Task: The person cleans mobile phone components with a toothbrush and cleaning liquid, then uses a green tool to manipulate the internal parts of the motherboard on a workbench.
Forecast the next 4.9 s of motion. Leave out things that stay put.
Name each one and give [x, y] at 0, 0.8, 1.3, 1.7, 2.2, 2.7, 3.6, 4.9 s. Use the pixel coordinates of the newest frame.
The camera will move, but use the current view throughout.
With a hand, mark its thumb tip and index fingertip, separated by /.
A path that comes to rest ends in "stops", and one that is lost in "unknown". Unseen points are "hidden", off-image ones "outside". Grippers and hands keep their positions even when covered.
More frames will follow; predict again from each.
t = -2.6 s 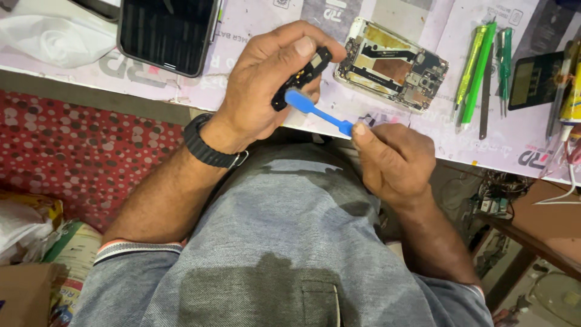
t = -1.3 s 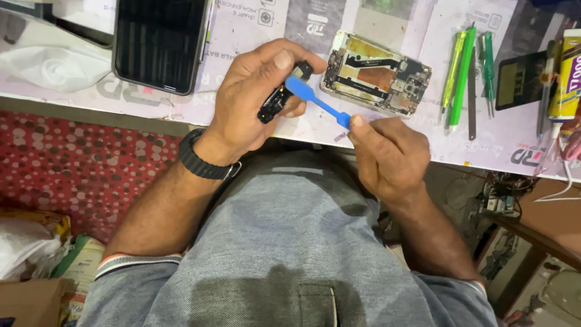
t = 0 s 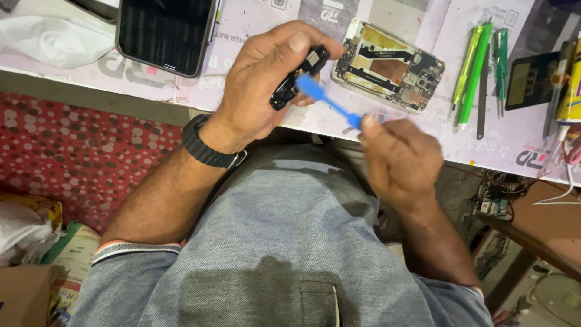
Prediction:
blue toothbrush: [352, 119] [351, 119] [353, 106] [331, 131] [353, 110] [357, 99] [333, 65] [364, 88]
black plastic phone speaker module: [298, 79] [293, 78] [295, 77] [300, 74] [293, 78] [294, 80] [311, 75] [295, 67]
left hand: [297, 40]/[331, 63] [293, 37]/[327, 62] [292, 34]/[327, 60] [283, 33]/[327, 54] [282, 32]/[326, 60] [283, 36]/[324, 59] [291, 51]/[302, 52] [248, 16]/[332, 55]
right hand: [367, 128]/[365, 116] [364, 124]/[362, 116] [365, 118]/[369, 106] [345, 140]/[343, 131] [364, 121]/[367, 111] [371, 110]/[372, 95] [323, 98]/[361, 67] [391, 98]/[378, 88]

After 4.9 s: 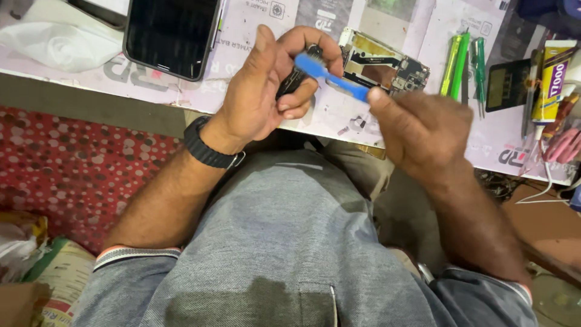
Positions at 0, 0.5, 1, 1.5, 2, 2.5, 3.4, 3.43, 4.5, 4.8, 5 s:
blue toothbrush: [359, 93] [344, 107] [359, 87] [344, 95] [337, 103] [361, 83] [338, 108] [334, 110] [357, 77] [359, 76] [351, 86]
black plastic phone speaker module: [297, 74] [298, 72] [291, 77] [295, 68] [300, 64] [293, 78] [294, 65] [294, 62] [292, 70] [294, 71] [296, 73]
left hand: [257, 29]/[329, 63] [236, 35]/[335, 53] [234, 30]/[329, 55] [233, 20]/[325, 55] [236, 21]/[328, 52] [239, 34]/[332, 59] [228, 8]/[322, 46] [227, 8]/[321, 45] [219, 8]/[328, 46] [231, 20]/[329, 47] [230, 19]/[335, 45]
right hand: [383, 101]/[372, 92] [366, 110]/[352, 105] [378, 95]/[371, 77] [368, 104]/[355, 94] [367, 106]/[358, 98] [380, 90]/[368, 75] [354, 114]/[347, 107] [354, 120]/[343, 111] [377, 85]/[367, 72] [381, 83]/[368, 71] [373, 97]/[362, 83]

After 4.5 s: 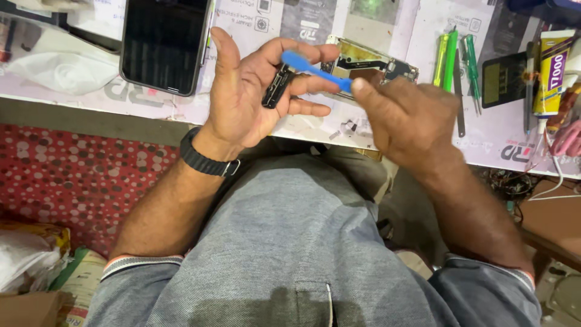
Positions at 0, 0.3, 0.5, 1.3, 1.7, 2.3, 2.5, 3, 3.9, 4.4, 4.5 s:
blue toothbrush: [344, 84] [347, 82] [340, 92] [321, 116] [339, 102] [403, 80] [407, 73] [436, 75] [394, 72] [403, 58] [416, 55]
black plastic phone speaker module: [280, 81] [282, 81] [284, 82] [284, 76] [286, 75] [293, 57] [292, 56] [291, 53] hidden hidden hidden
opened white phone chassis: [369, 72] [369, 72] [369, 72] [369, 72] [369, 72] [369, 72] [369, 72] [369, 72] [369, 72] [362, 63] [369, 57]
small dark phone circuit board: [327, 69] [327, 69] [327, 69] [327, 69] [327, 69] [327, 69] [327, 69] [327, 69] [327, 69] [320, 49] [319, 52]
left hand: [207, 29]/[314, 55] [218, 39]/[315, 57] [217, 38]/[321, 54] [216, 44]/[324, 56] [251, 41]/[317, 49] [290, 63]/[294, 55] [287, 63]/[295, 52] [287, 61]/[295, 35] [284, 82]/[286, 52] unknown
right hand: [364, 90]/[352, 78] [369, 87]/[354, 77] [362, 101]/[349, 89] [349, 127]/[335, 117] [362, 113]/[350, 101] [415, 93]/[426, 78] [413, 87]/[427, 70] [436, 91]/[455, 75] [372, 119]/[403, 66] [377, 100]/[414, 56] [384, 96]/[425, 50]

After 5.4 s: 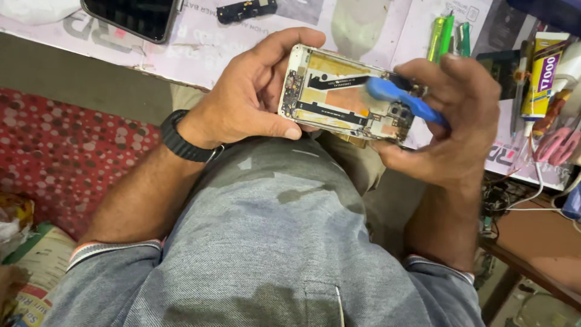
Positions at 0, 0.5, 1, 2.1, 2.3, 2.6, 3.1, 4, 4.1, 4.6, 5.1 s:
blue toothbrush: [415, 105] [433, 78] [413, 60] [403, 101] [397, 99] [442, 69] [403, 61] stops
opened white phone chassis: [347, 95] [350, 81] [347, 69] [336, 60] [334, 57] [327, 66] [330, 87] [318, 89] [317, 89] [309, 94] [307, 96]
green utility knife: [445, 40] [445, 40] [445, 40] [445, 40] [445, 40] [445, 40] [445, 40] [476, 66] [472, 85] [428, 75] [399, 120]
small dark phone circuit board: [292, 89] [291, 78] [312, 76] [294, 34] [297, 28] [319, 12] [356, 41] [357, 51] [353, 49] [347, 55] [342, 63]
left hand: [300, 137]/[315, 39] [302, 126]/[313, 24] [321, 118]/[322, 23] [314, 95]/[324, 35] [315, 80]/[326, 37] [307, 61]/[320, 35] [329, 59]/[335, 46] [314, 60]/[307, 69] [317, 59]/[307, 69] [313, 65]/[330, 63] [323, 65]/[327, 62]
right hand: [373, 145]/[451, 60] [388, 131]/[448, 54] [375, 100]/[410, 42] [347, 120]/[412, 82] [339, 120]/[403, 86] [421, 99]/[429, 86] [412, 78]/[434, 63] [493, 96]/[480, 65] [492, 93]/[477, 66] [420, 71]/[428, 64] [399, 126]/[400, 108]

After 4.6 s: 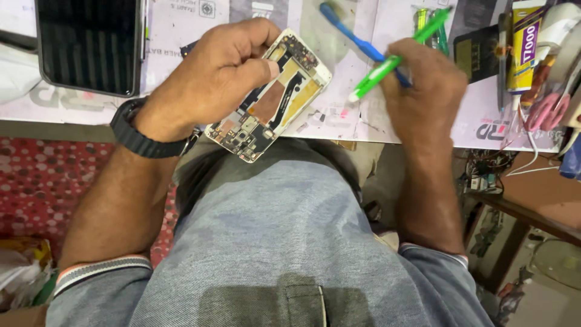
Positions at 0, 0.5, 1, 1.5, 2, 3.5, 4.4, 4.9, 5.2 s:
green utility knife: [398, 57] [365, 112] [357, 104] [353, 103] [345, 110] [360, 87] [361, 83] [360, 87] [357, 89]
small dark phone circuit board: [301, 52] [298, 61] [295, 63] [294, 61] [295, 60] [294, 64] [295, 64] [293, 64] [292, 60]
left hand: [269, 67]/[287, 61] [278, 66]/[284, 60] [280, 66]/[286, 62] [280, 67]/[284, 61] [280, 66]/[282, 60] [279, 67]/[284, 63] [280, 69]/[286, 65] [280, 69]/[282, 66] [277, 64]/[282, 67]
right hand: [388, 55]/[394, 46] [365, 119]/[364, 100] [342, 100]/[348, 85] [340, 99]/[345, 85] [330, 101]/[335, 91] [359, 85]/[352, 74] [362, 80]/[355, 73] [357, 88]/[355, 75] [353, 94]/[356, 78]

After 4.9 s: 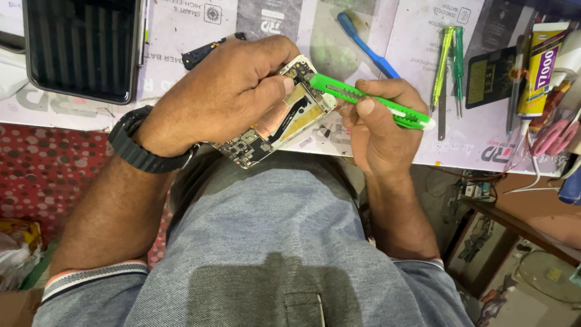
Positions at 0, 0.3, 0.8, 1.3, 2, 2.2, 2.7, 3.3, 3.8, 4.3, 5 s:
opened white phone chassis: [277, 113] [275, 111] [272, 112] [270, 113] [269, 111] [267, 112] [269, 112] [268, 115] [266, 115] stops
green utility knife: [371, 101] [368, 103] [364, 115] [355, 127] [354, 126] [352, 127] [391, 132] [361, 89] [346, 94] stops
left hand: [290, 80]/[292, 76] [288, 75]/[292, 78] [293, 70]/[294, 86] [292, 70]/[292, 83] [294, 72]/[290, 84] [292, 73]/[287, 82] [289, 76]/[276, 86] [287, 77]/[277, 90] [285, 79]/[283, 82] stops
right hand: [368, 103]/[367, 89] [363, 109]/[368, 92] [349, 124]/[360, 106] [334, 130]/[344, 116] [332, 127]/[341, 117] [332, 127]/[339, 116] [367, 117]/[380, 120] [372, 85]/[368, 78] [329, 88]/[336, 61] [333, 86]/[342, 66] [322, 97]/[326, 82]

